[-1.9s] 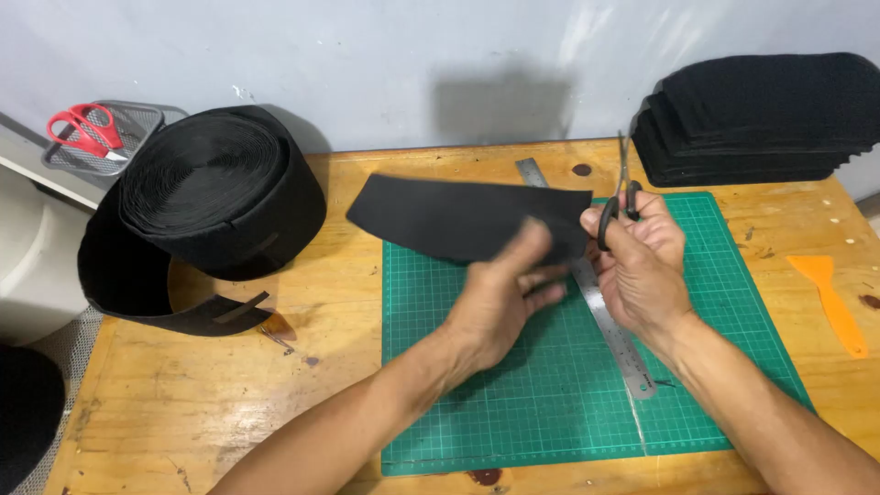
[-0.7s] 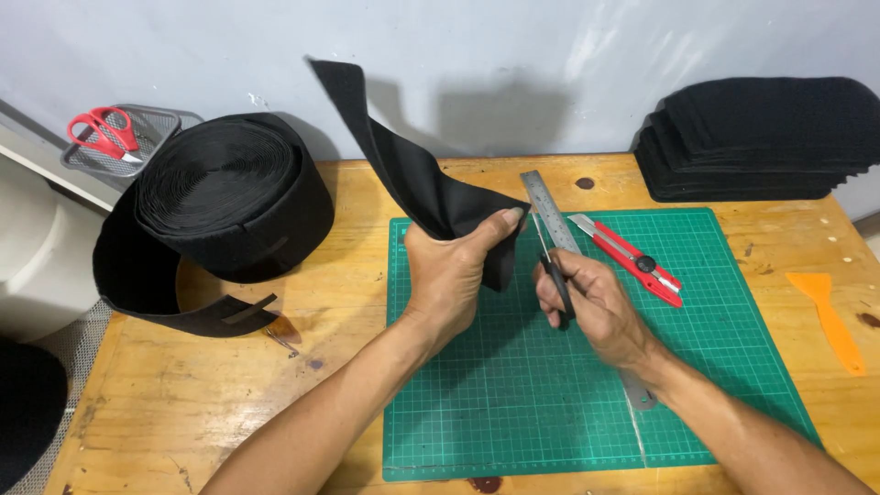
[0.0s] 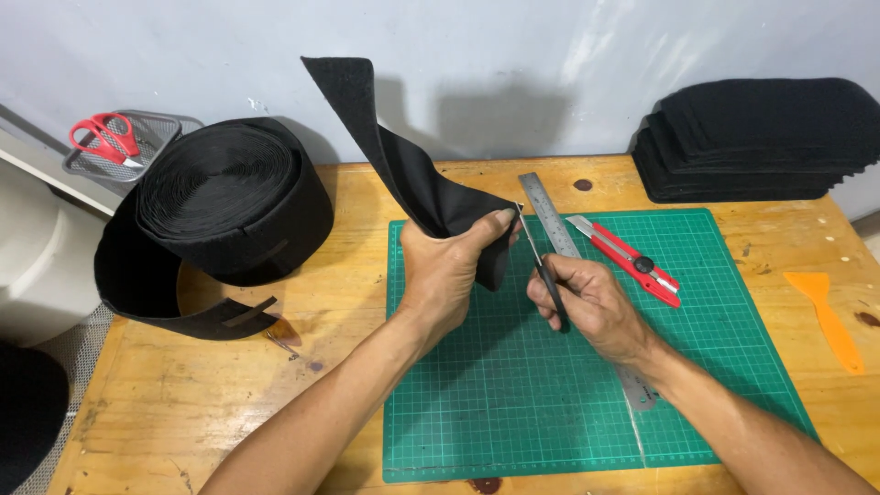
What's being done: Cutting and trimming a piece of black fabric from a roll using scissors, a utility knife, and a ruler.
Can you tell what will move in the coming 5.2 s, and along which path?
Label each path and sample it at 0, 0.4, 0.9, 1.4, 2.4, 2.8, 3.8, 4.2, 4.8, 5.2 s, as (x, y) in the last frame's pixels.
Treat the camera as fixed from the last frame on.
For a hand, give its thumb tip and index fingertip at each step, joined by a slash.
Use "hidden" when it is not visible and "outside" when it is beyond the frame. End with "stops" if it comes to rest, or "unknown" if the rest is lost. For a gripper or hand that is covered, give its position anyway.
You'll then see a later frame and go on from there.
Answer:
black rectangular fabric piece: (408, 179) (416, 185) (424, 199) (424, 201) (421, 199) (424, 196) (431, 195) (433, 188) (443, 179) (441, 177)
left hand: (515, 212)/(493, 214) (515, 214)/(487, 218) (540, 232)/(504, 230) (550, 233)/(515, 230) (544, 231)/(511, 231) (540, 230)/(509, 230) (537, 238)/(513, 236) stops

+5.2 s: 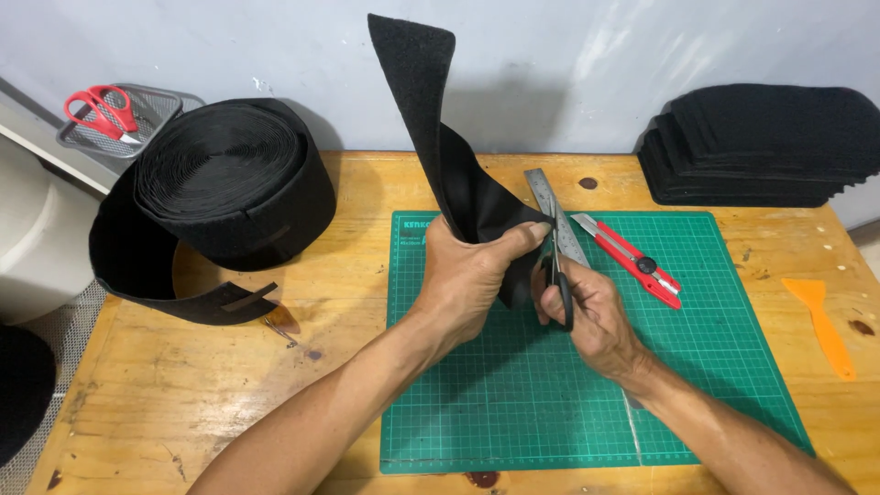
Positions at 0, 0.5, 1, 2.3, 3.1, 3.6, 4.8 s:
black rectangular fabric piece: (454, 168) (460, 159) (461, 156) (466, 146) (469, 152) (464, 148) (457, 154)
black-handled scissors: (555, 261) (554, 262) (551, 261) (542, 268) (540, 270) (538, 271) (620, 206)
left hand: (548, 232)/(523, 234) (536, 228)/(515, 228) (531, 230)/(514, 229) (516, 232)/(496, 222) (515, 237)/(495, 223) (511, 236)/(491, 221) (520, 215)/(496, 214)
right hand: (541, 285)/(535, 309) (539, 286)/(535, 308) (537, 287)/(537, 314) (531, 293)/(538, 319) (532, 295)/(536, 319) (528, 297)/(539, 321) (609, 223)/(568, 228)

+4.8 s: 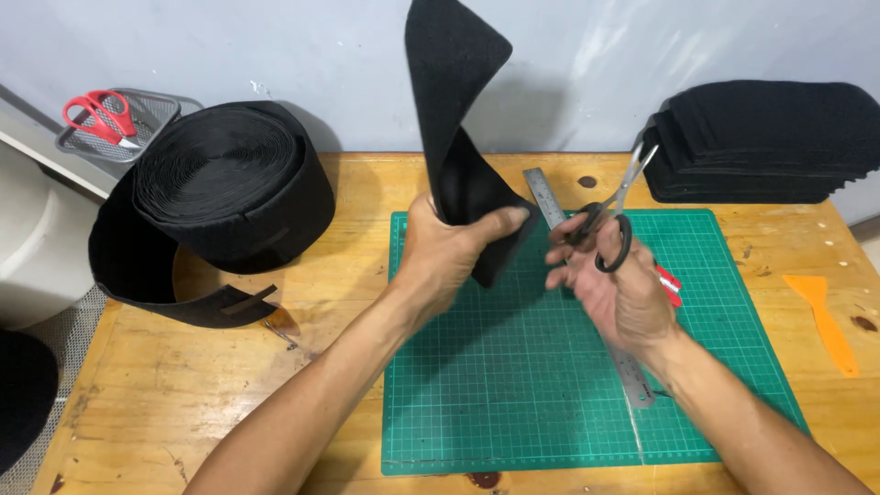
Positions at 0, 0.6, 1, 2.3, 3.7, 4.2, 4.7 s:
black rectangular fabric piece: (454, 154) (384, 151) (413, 173) (452, 221) (396, 187) (411, 190) (415, 188)
black-handled scissors: (617, 203) (643, 179) (651, 175) (581, 312) (570, 313) (571, 235) (537, 254)
left hand: (518, 213)/(494, 214) (452, 155)/(409, 166) (462, 181)/(434, 177) (527, 217)/(487, 198) (481, 193)/(456, 198) (498, 201)/(475, 209) (516, 205)/(494, 208)
right hand: (606, 221)/(566, 226) (623, 193)/(604, 198) (630, 196)/(609, 198) (570, 241)/(566, 234) (591, 339)/(605, 317) (560, 273)/(570, 257) (525, 277)/(529, 291)

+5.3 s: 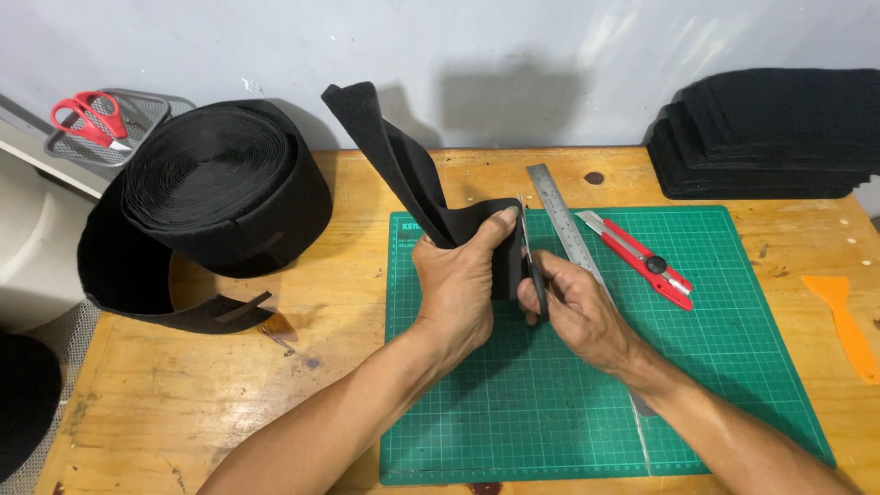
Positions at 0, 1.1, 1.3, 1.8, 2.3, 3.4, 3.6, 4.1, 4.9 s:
black rectangular fabric piece: (419, 186) (420, 184) (421, 184) (422, 181) (402, 190) (410, 190) (413, 189) (410, 193) (423, 192)
black-handled scissors: (529, 258) (528, 261) (530, 261) (536, 261) (560, 208) (540, 139) (536, 129) (460, 114) (672, 199)
left hand: (512, 211)/(494, 217) (512, 214)/(493, 219) (517, 214)/(495, 218) (513, 213)/(490, 215) (472, 205)/(453, 210) (478, 204)/(461, 212) (482, 203)/(462, 210) (476, 194)/(458, 199) (474, 199)/(438, 181)
right hand: (513, 279)/(511, 298) (514, 278)/(522, 307) (517, 278)/(519, 303) (527, 281)/(535, 300) (551, 222)/(546, 245) (531, 164)/(538, 182) (524, 147)/(522, 166) (447, 139)/(462, 157) (654, 223)/(689, 235)

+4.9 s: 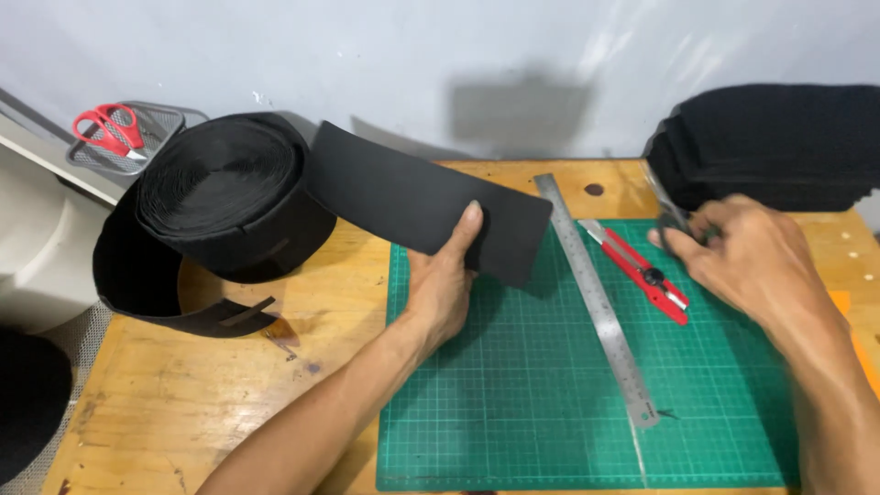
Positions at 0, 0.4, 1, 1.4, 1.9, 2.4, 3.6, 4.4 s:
black rectangular fabric piece: (426, 203) (384, 186) (446, 240) (479, 252) (499, 229) (505, 254) (493, 290) (492, 305)
black-handled scissors: (670, 213) (695, 253) (692, 275) stops
orange plastic scraper: (846, 311) (846, 311) (846, 311) (846, 311) (846, 311) (846, 311) (846, 311) (846, 334)
left hand: (475, 211)/(441, 192) (406, 198)/(419, 174) (476, 255)/(470, 256) (475, 252)/(472, 255) (419, 220)/(425, 215) (433, 235)/(420, 207) (422, 271)/(395, 261) (418, 298)/(413, 267)
right hand: (654, 236)/(690, 248) (702, 275)/(743, 284) (688, 270)/(703, 272) (567, 292)/(566, 286) (612, 266)/(582, 263) (599, 266)/(607, 220) (681, 246)/(673, 239) (825, 330)/outside

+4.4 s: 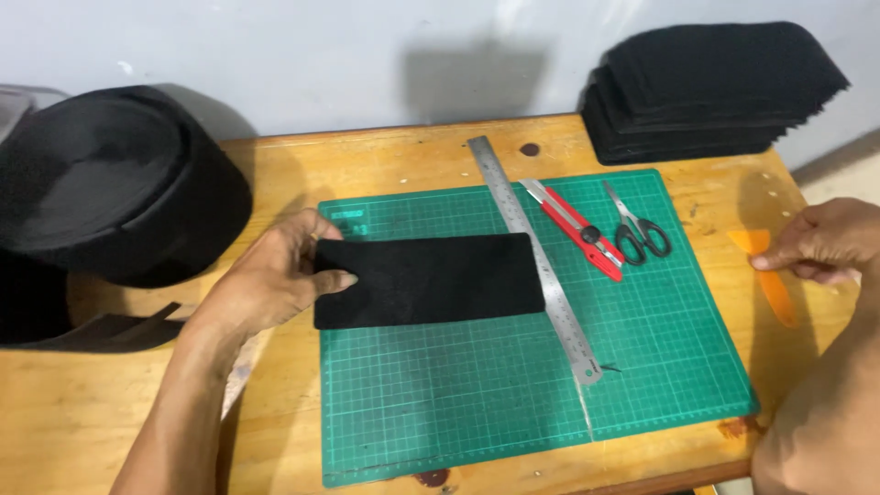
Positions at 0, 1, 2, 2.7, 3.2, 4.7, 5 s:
black rectangular fabric piece: (429, 279) (413, 279) (409, 281) (415, 289) (379, 280) (393, 300) (388, 309)
black-handled scissors: (633, 226) (633, 226) (633, 226) (633, 226) (633, 226) (626, 221) (637, 194)
orange plastic scraper: (766, 269) (728, 243) (678, 196) (525, 308) stops
left hand: (349, 281)/(340, 248) (321, 276)/(324, 251) (441, 293)/(440, 247) (438, 271)/(444, 241) (425, 295)/(455, 250) (385, 253)/(364, 247) (384, 221)/(373, 221)
right hand: (749, 266)/(809, 265) (715, 234)/(728, 217) (670, 194)/(670, 180) (515, 249)/(503, 230) (488, 278)/(471, 261) (638, 247)/(672, 255) (661, 218)/(669, 206)

